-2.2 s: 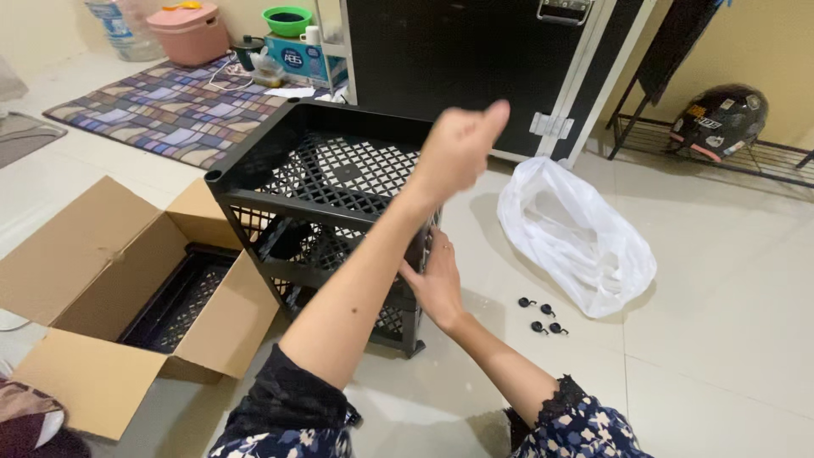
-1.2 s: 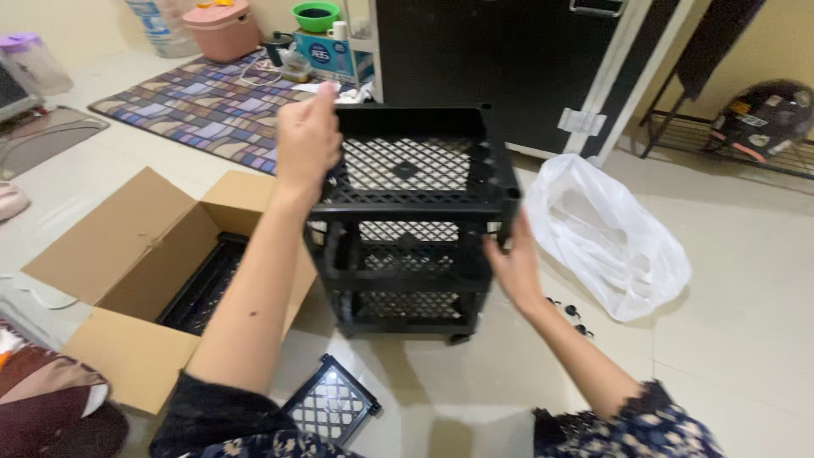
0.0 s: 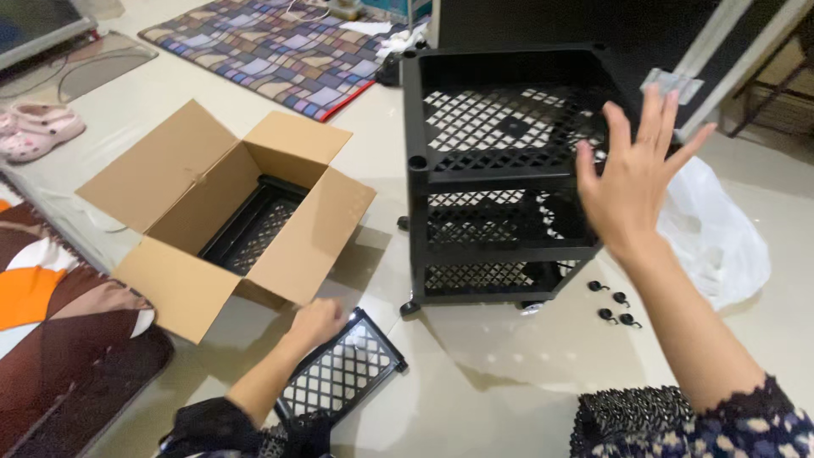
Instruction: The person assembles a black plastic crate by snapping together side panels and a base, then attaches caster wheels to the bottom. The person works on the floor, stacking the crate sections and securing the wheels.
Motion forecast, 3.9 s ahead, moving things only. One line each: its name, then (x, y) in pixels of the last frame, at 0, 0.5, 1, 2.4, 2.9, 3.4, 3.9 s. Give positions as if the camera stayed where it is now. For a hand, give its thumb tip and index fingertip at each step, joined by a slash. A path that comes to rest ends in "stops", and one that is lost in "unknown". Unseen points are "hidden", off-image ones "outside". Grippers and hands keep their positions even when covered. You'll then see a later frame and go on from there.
black plastic tiered cart: (502, 184) (526, 166) (538, 167) (549, 257) stops
black lattice side panel: (343, 371) (355, 358) (335, 321) (591, 52) (574, 119) (577, 100) (576, 86)
left hand: (345, 309)/(338, 311) (332, 348)/(339, 339) (348, 305)/(359, 290) (443, 50)/outside (399, 32)/(415, 58) (389, 0)/(409, 51) outside/(416, 43)
right hand: (577, 146)/(606, 109) (521, 179)/(538, 159) (528, 180)/(547, 158) (685, 118)/(725, 91) (656, 167)/(677, 146) (633, 162)/(659, 145) (632, 157)/(660, 139)

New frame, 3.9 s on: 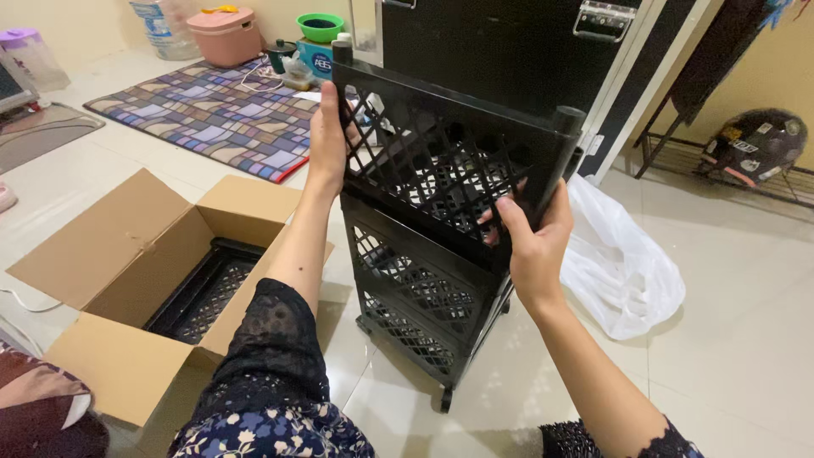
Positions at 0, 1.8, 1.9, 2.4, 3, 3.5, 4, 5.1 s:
black plastic tiered cart: (420, 277) (420, 277) (420, 277) (420, 277) (420, 277) (435, 248) (432, 254) (432, 254)
black lattice side panel: (439, 155) (442, 140) (439, 135) (441, 142) (439, 137) (437, 139) (443, 145) (438, 152)
left hand: (321, 86)/(343, 123) (331, 119)/(338, 124) (332, 120)/(339, 124) (339, 121)/(342, 127) (338, 124)/(338, 128) (308, 98)/(329, 112) outside (412, 86)/(394, 62)

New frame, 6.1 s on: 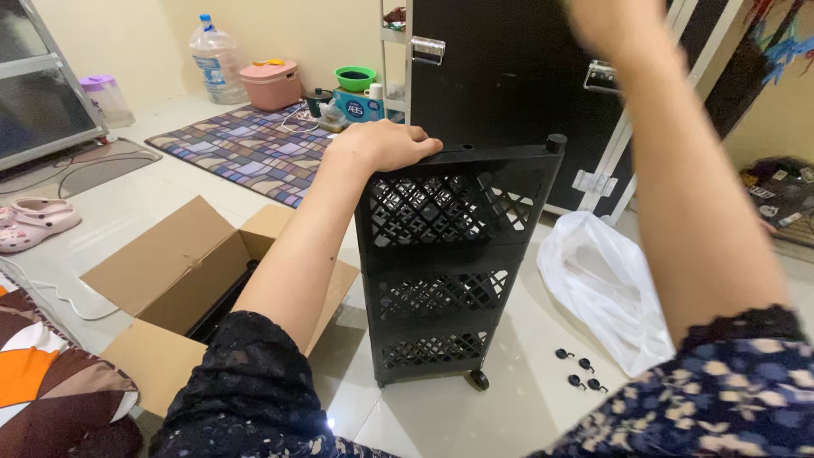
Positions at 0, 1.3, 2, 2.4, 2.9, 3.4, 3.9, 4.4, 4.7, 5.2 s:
black plastic tiered cart: (439, 286) (418, 279) (451, 248) (451, 246) (470, 250) (433, 235) (427, 227) (437, 220) (442, 225) (449, 252)
black lattice side panel: (454, 201) (426, 193) (445, 109) stops
black lattice side panel: hidden hidden hidden (230, 313) (230, 313) (230, 313) (312, 382) (318, 384) (304, 381) (333, 218)
open cardboard box: (203, 293) (203, 293) (203, 293) (203, 293) (210, 294) (249, 352) (250, 335) stops
left hand: (434, 142)/(423, 138) (341, 190)/(342, 185) (393, 318)/(394, 312) (336, 326)/(337, 311) (256, 356)/(244, 340) (336, 397)/(338, 403) (306, 403)/(293, 381) (300, 409)/(294, 395) (293, 389)/(277, 358) (267, 209)/(258, 245)
right hand: (547, 37)/(546, 31) (510, 212)/(491, 214) (450, 269)/(461, 232) (537, 221)/(542, 213) (474, 269)/(488, 255) (446, 256)/(458, 247) (441, 260)/(447, 233) (461, 257)/(471, 216) (444, 257)/(466, 219) (415, 238)/(432, 214)

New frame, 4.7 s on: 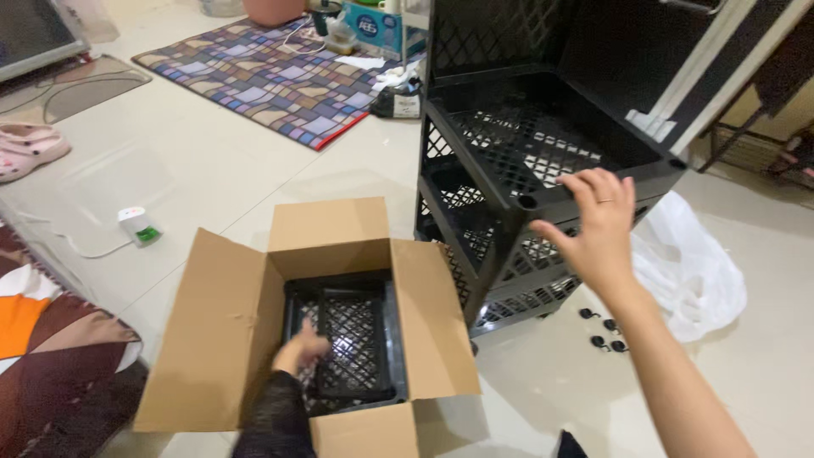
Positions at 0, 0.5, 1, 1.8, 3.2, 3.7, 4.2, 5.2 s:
black plastic tiered cart: (528, 184) (555, 224) (621, 258) stops
black lattice side panel: (346, 343) (412, 176) (596, 114) (658, 108) (677, 126) (669, 129) (664, 132) (641, 138)
left hand: (327, 344)/(307, 311) (327, 161)/(315, 208) (512, 47)/(438, 112) (522, 90)/(494, 86) (553, 108)/(538, 125) (551, 113)/(537, 129) (543, 118)/(533, 128) (514, 148)/(503, 140)
right hand: (532, 225)/(564, 178) (516, 206)/(534, 174) (710, 204)/(646, 128) (797, 80)/(764, 78) outside/(752, 137) outside/(743, 132) outside/(743, 122) (813, 104)/(727, 142)

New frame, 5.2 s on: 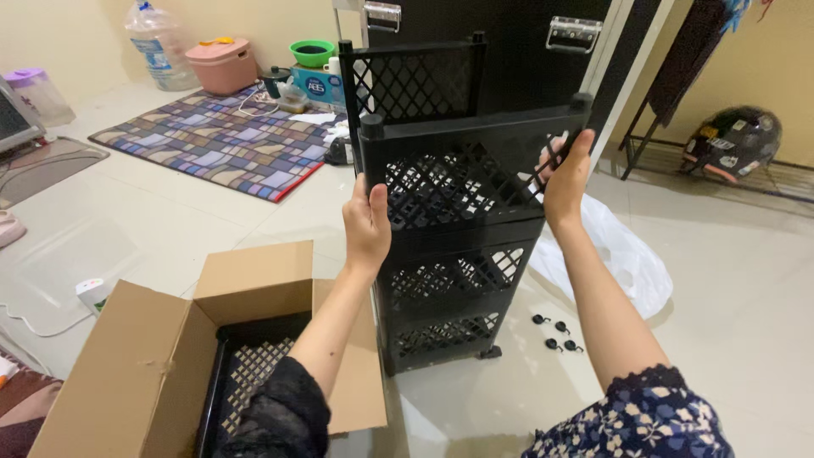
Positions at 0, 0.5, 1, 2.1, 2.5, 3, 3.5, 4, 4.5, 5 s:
black plastic tiered cart: (448, 267) (448, 267) (448, 267) (448, 267) (448, 267) (448, 267) (448, 267) (444, 210) (479, 210) (480, 206)
black lattice side panel: (468, 172) (463, 176) (451, 175) (459, 181) (463, 181) (468, 179) (556, 122) stops
left hand: (380, 188)/(385, 183) (348, 151)/(372, 187) (337, 153)/(370, 183) (334, 158)/(366, 188) (336, 140)/(362, 169) (468, 94)/(424, 45) (346, 87)/(383, 97) (495, 281)/(511, 230) (323, 241)/(382, 230) (312, 249)/(372, 227)
right hand: (593, 135)/(558, 166) (587, 141)/(554, 167) (574, 142)/(547, 177) outside (507, 67)/(520, 68) (504, 72)/(521, 83) (543, 146)/(609, 115) (509, 220)/(552, 177) (535, 211)/(552, 197) (490, 226)/(422, 206)

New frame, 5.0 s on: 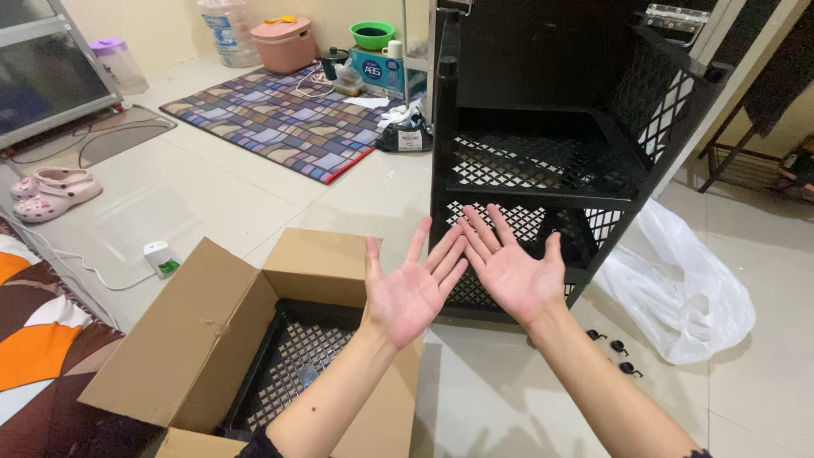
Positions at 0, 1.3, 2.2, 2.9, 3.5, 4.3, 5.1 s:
open cardboard box: (273, 346) (256, 345) (262, 342) (264, 338) (284, 340) (277, 309) (275, 329)
black lattice tray: (299, 369) (307, 355) (314, 351) (317, 356) (325, 355) hidden hidden
left hand: (365, 235)/(429, 216) (352, 361)/(334, 363) (309, 341)/(295, 331) (295, 366)/(259, 365) (293, 367)/(272, 359) (311, 275)/(330, 266) (308, 265)/(330, 253)
right hand: (562, 228)/(487, 198) (384, 290)/(366, 304) (362, 318)/(356, 328) (357, 335)/(357, 329) (369, 339)/(372, 334) (304, 314)/(283, 292) (347, 328)/(302, 310)

